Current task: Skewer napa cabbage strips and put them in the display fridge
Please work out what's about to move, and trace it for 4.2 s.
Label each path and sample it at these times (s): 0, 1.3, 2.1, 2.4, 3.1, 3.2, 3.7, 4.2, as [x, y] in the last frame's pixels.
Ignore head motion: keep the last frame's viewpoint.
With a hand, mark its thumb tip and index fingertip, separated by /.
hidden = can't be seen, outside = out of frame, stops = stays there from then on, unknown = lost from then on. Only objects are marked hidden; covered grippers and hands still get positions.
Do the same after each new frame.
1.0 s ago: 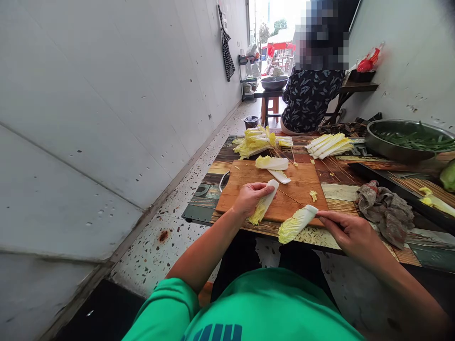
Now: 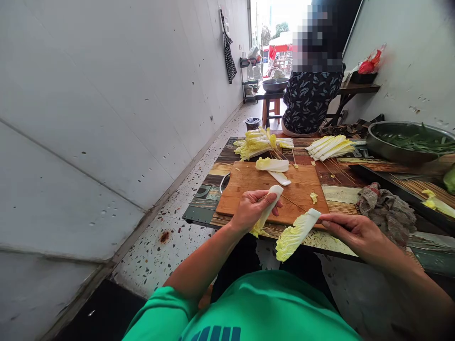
bamboo skewer with napa cabbage: [299, 233] [302, 235] [300, 238] [301, 232] [344, 216] [341, 217] [336, 218] [316, 216]
yellow-tipped napa cabbage leaf: [267, 209] [286, 219] [285, 228] [293, 232] hidden hidden hidden hidden
broad napa cabbage leaf: [273, 165] [273, 165] [273, 165] [273, 165] [277, 167] [284, 172] [280, 164] [267, 200]
left hand: [280, 193]/[282, 205] [301, 208]/[301, 214] [311, 216]/[308, 224] [311, 219]/[309, 222] [288, 187]/[293, 188] [294, 191]/[300, 187] [283, 143]/[283, 140] [276, 181]/[282, 173]
right hand: [321, 223]/[311, 221] [329, 232]/[315, 227] [328, 237]/[314, 231] [331, 231]/[318, 225] [379, 233]/[371, 224] [376, 233]/[368, 224] [372, 234]/[362, 224] [346, 223]/[334, 215]

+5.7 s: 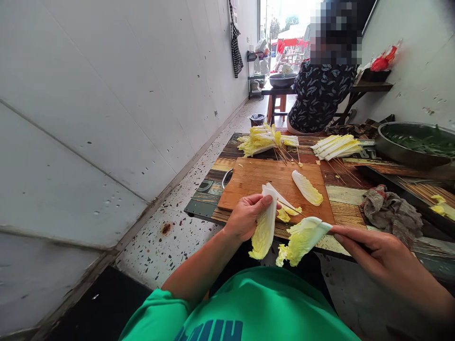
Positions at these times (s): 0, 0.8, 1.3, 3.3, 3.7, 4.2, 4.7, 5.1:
bamboo skewer with napa cabbage: [306, 238] [309, 244] [311, 249] [364, 203] [348, 210] [334, 230] [312, 233] [316, 234]
broad napa cabbage leaf: [264, 225] [266, 231] [268, 233] [360, 186] [359, 194] [329, 211] [301, 218] [305, 217]
pale napa cabbage strip: [279, 205] [279, 205] [279, 205] [279, 205] [313, 204] hidden hidden hidden
narrow napa cabbage strip: [284, 199] [284, 199] [284, 199] [273, 175] stops
left hand: [275, 196]/[276, 204] [284, 206]/[283, 213] [282, 209]/[286, 214] [278, 166]/[278, 166] [293, 194]/[286, 194] [302, 189]/[294, 188] stops
right hand: [337, 237]/[323, 231] [335, 237]/[323, 233] [337, 241]/[326, 238] [415, 237]/[403, 226] [401, 233]/[378, 229] [373, 241]/[351, 238] [350, 241]/[336, 237] [355, 244]/[340, 237]

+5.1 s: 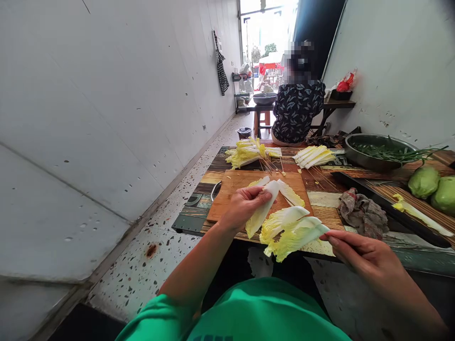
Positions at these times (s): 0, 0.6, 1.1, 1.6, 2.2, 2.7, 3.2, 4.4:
bamboo skewer with napa cabbage: [297, 236] [301, 242] [304, 239] [303, 240] [304, 244] [303, 243] [293, 242] [330, 118]
broad napa cabbage leaf: [284, 221] [286, 228] [288, 225] [288, 226] [287, 231] [286, 231] [279, 230] hidden
left hand: [279, 193]/[275, 196] [283, 198]/[281, 207] [279, 193]/[279, 199] [283, 197]/[282, 202] [287, 204]/[287, 212] [290, 208]/[292, 211] [289, 209]/[291, 212] [233, 207]/[231, 219]
right hand: [327, 241]/[318, 237] [334, 239]/[321, 242] [339, 237]/[326, 241] [338, 237]/[326, 240] [338, 236]/[323, 243] [336, 235]/[322, 241] [326, 232]/[313, 241] [343, 127]/[339, 127]

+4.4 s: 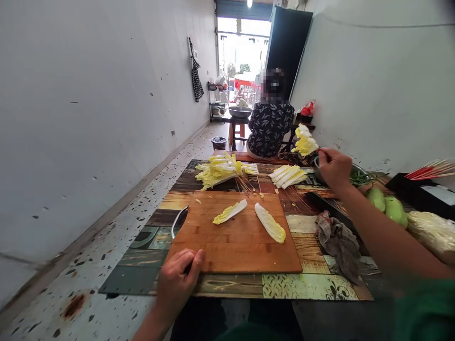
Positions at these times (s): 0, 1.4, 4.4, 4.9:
bamboo skewer with napa cabbage: [305, 142] [291, 175] stops
long white napa cabbage strip: hidden [382, 226] [259, 230] [259, 230]
thin bamboo skewer: hidden hidden [314, 251] [313, 267]
left hand: [201, 251]/[198, 269] [204, 253]/[202, 248] [261, 243]/[255, 226] [268, 211]/[270, 217]
right hand: [318, 153]/[314, 153] [400, 239]/[400, 241] [324, 297]/[313, 284] [333, 311]/[313, 293]

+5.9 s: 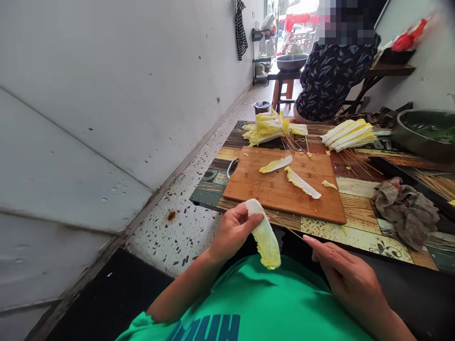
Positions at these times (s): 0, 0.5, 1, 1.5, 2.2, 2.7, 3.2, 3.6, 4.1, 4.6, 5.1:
oval napa cabbage leaf: [264, 234] [261, 228] [268, 229] [267, 227] [271, 229] [276, 231] [300, 233] [346, 235] [349, 236] [325, 240] [322, 238]
long white napa cabbage strip: [303, 184] [303, 184] [303, 184] [303, 184] [303, 184] [303, 184] [303, 184] [306, 187] [320, 181] [292, 202] [282, 203]
thin bamboo skewer: [290, 230] [283, 216] [293, 213] [293, 215] [298, 221] [302, 225] [312, 234] [360, 218] [367, 220] [334, 214] [328, 212]
left hand: [267, 216]/[265, 219] [273, 211]/[271, 210] [283, 207]/[282, 210] [280, 204]/[283, 209] [285, 211]/[289, 223] [293, 218]/[297, 230] [308, 227]/[311, 242] [307, 197]/[321, 194] [321, 182]/[327, 179] [309, 186]/[301, 187] [305, 189]/[304, 192]
right hand: [320, 254]/[301, 238] [312, 242]/[293, 221] [311, 231]/[297, 218] [314, 233]/[305, 222] [319, 237]/[309, 228] [319, 235]/[308, 228] [326, 239]/[314, 237] [389, 254]/[382, 242] [394, 257]/[383, 244] [367, 249]/[355, 240] [359, 246]/[348, 237]

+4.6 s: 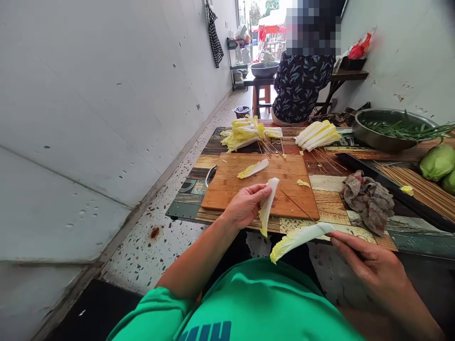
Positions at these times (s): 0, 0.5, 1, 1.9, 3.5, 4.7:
oval napa cabbage leaf: [301, 238] [297, 236] [301, 234] [307, 224] hidden [292, 222]
long white napa cabbage strip: [268, 205] [257, 207] [264, 206] [262, 206] [265, 207] [262, 202]
thin bamboo skewer: [305, 212] [299, 211] [304, 211] [297, 217] hidden [285, 241]
left hand: [277, 188]/[273, 190] [273, 192]/[275, 195] [271, 191]/[267, 193] [254, 204]/[260, 202] [252, 208]/[248, 206] [248, 208]/[245, 208]

